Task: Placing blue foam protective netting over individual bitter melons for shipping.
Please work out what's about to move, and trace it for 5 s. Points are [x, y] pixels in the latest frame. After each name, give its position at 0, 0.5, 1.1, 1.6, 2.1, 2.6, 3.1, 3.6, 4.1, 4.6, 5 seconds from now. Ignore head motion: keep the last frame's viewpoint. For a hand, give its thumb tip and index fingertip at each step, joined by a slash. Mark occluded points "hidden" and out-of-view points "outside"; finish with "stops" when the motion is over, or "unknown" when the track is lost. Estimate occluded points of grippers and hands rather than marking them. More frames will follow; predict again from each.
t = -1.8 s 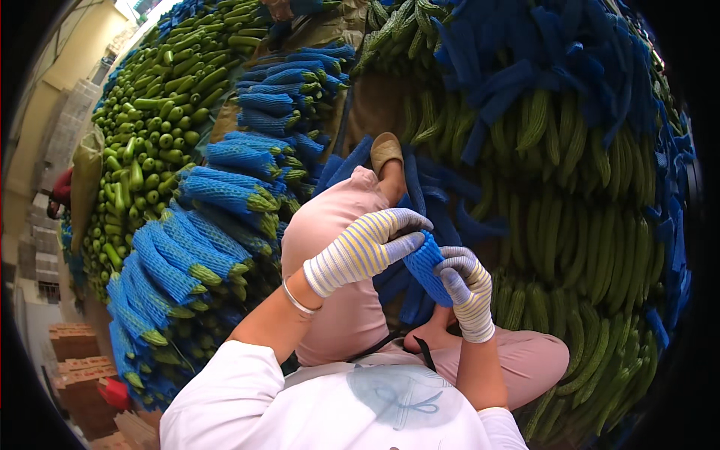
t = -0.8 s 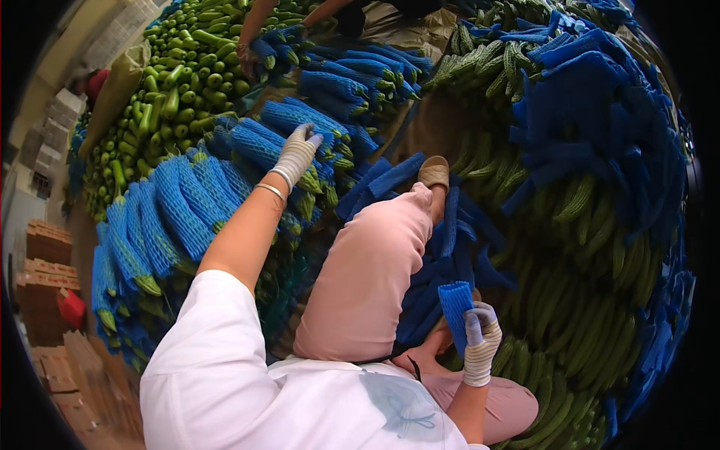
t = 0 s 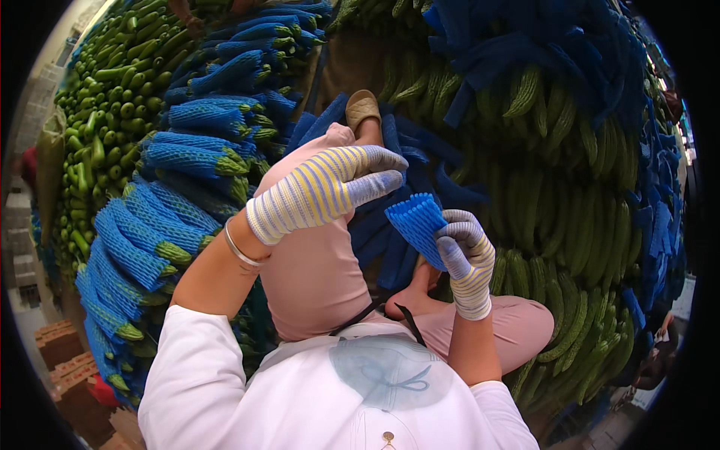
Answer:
blue foam net sleeve: [420, 226] [428, 242] [435, 224] [427, 217] [410, 226] [396, 239] [414, 248] [431, 245] [384, 195] [191, 196] [188, 154]
green bitter melon: hidden hidden hidden hidden [546, 204] [527, 208] [492, 199] [428, 253] [384, 191] [194, 197] [199, 158]
left hand: [392, 186]/[398, 168] [444, 242]/[447, 235] [445, 266]/[466, 254] [430, 230]/[438, 217] [442, 202]/[461, 199] [439, 227]/[442, 192] [465, 254]/[471, 210] [423, 286]/[433, 259] [381, 229]/[379, 184] [175, 165]/[156, 176] [208, 117]/[189, 101]
right hand: [439, 245]/[442, 237] [447, 250]/[438, 232] [448, 236]/[450, 225] [438, 237]/[436, 228] [404, 271]/[396, 267] [516, 237]/[532, 234] [480, 232]/[464, 221] [472, 215]/[470, 216] [440, 270]/[430, 195] [478, 234]/[477, 214] [401, 253]/[409, 238]

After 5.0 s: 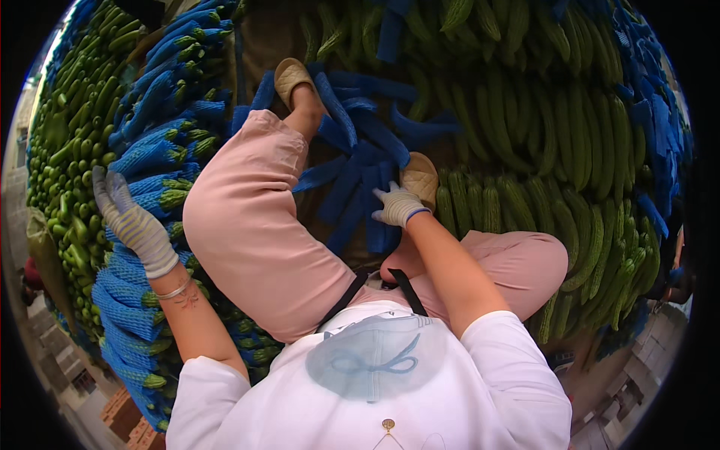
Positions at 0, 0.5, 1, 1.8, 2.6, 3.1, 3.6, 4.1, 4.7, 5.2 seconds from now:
blue foam net sleeve: [386, 208] [378, 202] [380, 198] [378, 181] [413, 172] [361, 167] [351, 183] [379, 198] [382, 227] [407, 208]
green bitter melon: hidden hidden hidden hidden hidden hidden [591, 146] [580, 135] [490, 159] [411, 217]
left hand: [117, 177]/[101, 168] [347, 174]/[351, 133] [338, 150]/[346, 137] [364, 177]/[366, 171] [355, 174]/[365, 157] [343, 184]/[358, 154] [372, 164]/[374, 123] [419, 184]/[410, 141] [415, 205]/[425, 164] [369, 256]/[374, 216]
right hand: [379, 209]/[382, 189] [376, 214]/[381, 193] [390, 198]/[393, 194] [411, 182]/[398, 170] [380, 212]/[380, 203] [347, 258]/[343, 247] [402, 224]/[397, 210] [563, 169]/[579, 170] [428, 193]/[415, 183] [453, 159]/[451, 159]

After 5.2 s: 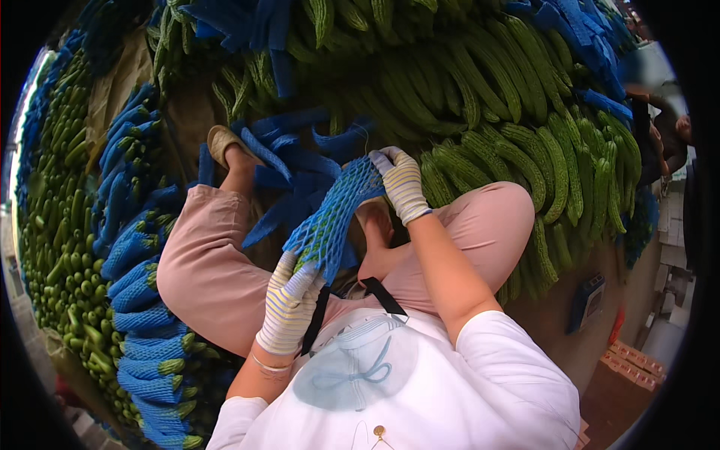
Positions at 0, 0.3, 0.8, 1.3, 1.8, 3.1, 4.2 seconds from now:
blue foam net sleeve: [335, 216] [329, 210] [151, 276] [134, 267] [101, 244] hidden hidden
green bitter melon: [332, 222] [328, 216] [152, 286] [136, 266] [104, 242] hidden hidden
blue foam net sleeve: hidden hidden hidden [296, 175] [312, 170] [280, 228] [329, 212]
left hand: [315, 269]/[310, 235] [314, 284]/[316, 259] [152, 262]/[149, 232] [114, 270]/[111, 283] [161, 210]/[151, 179] [251, 235]/[263, 216] [326, 219]/[326, 203]
right hand: [371, 156]/[372, 157] [350, 179]/[332, 179] [317, 217]/[307, 179] [361, 212]/[359, 191] [332, 198]/[336, 180] [292, 231]/[283, 208] [310, 268]/[307, 258]

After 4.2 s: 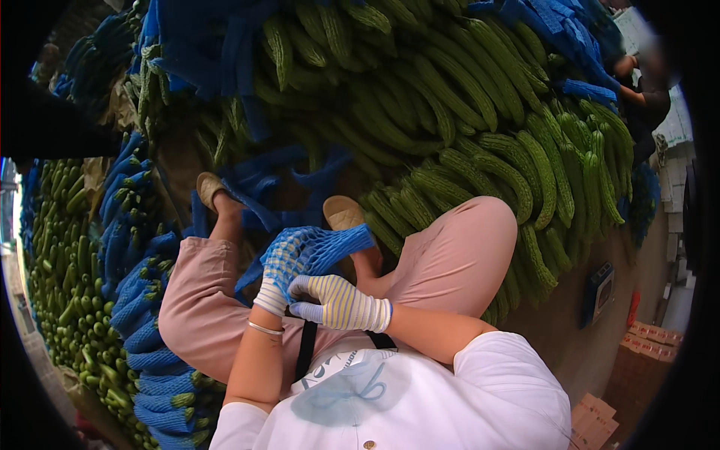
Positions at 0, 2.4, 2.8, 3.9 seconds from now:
blue foam net sleeve: [312, 250] [283, 298] [297, 241] [122, 317]
green bitter melon: hidden [299, 207] [302, 247] [127, 314]
left hand: [312, 255]/[311, 239] [310, 247]/[300, 218] [292, 275]/[287, 243] [102, 318]/[103, 325]
right hand: [296, 306]/[293, 296] [314, 253]/[311, 248] [322, 173]/[325, 175] [330, 251]/[313, 214]

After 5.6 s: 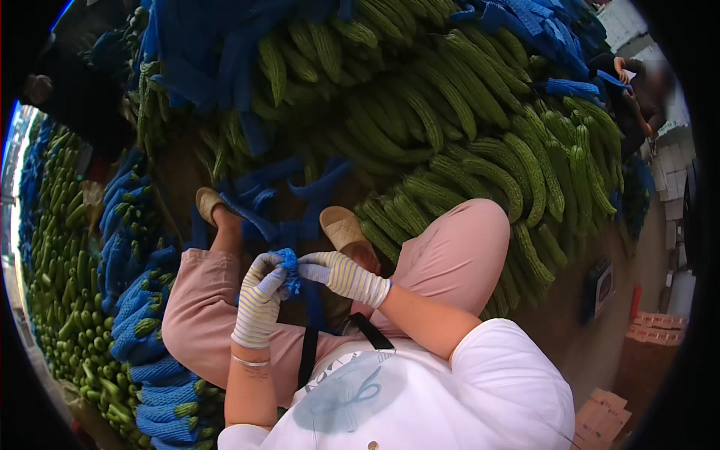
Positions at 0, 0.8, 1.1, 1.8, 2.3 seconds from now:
blue foam net sleeve: [288, 270] [295, 268] [305, 269] [283, 271] [285, 222]
left hand: [281, 270]/[279, 264] [282, 276]/[279, 272] [277, 270]/[277, 267] [332, 284]/[333, 265] [274, 246]/[270, 225]
right hand: [297, 270]/[291, 269] [293, 269]/[282, 264] [321, 257]/[309, 250] [317, 242]/[309, 246] [309, 271]/[307, 262]

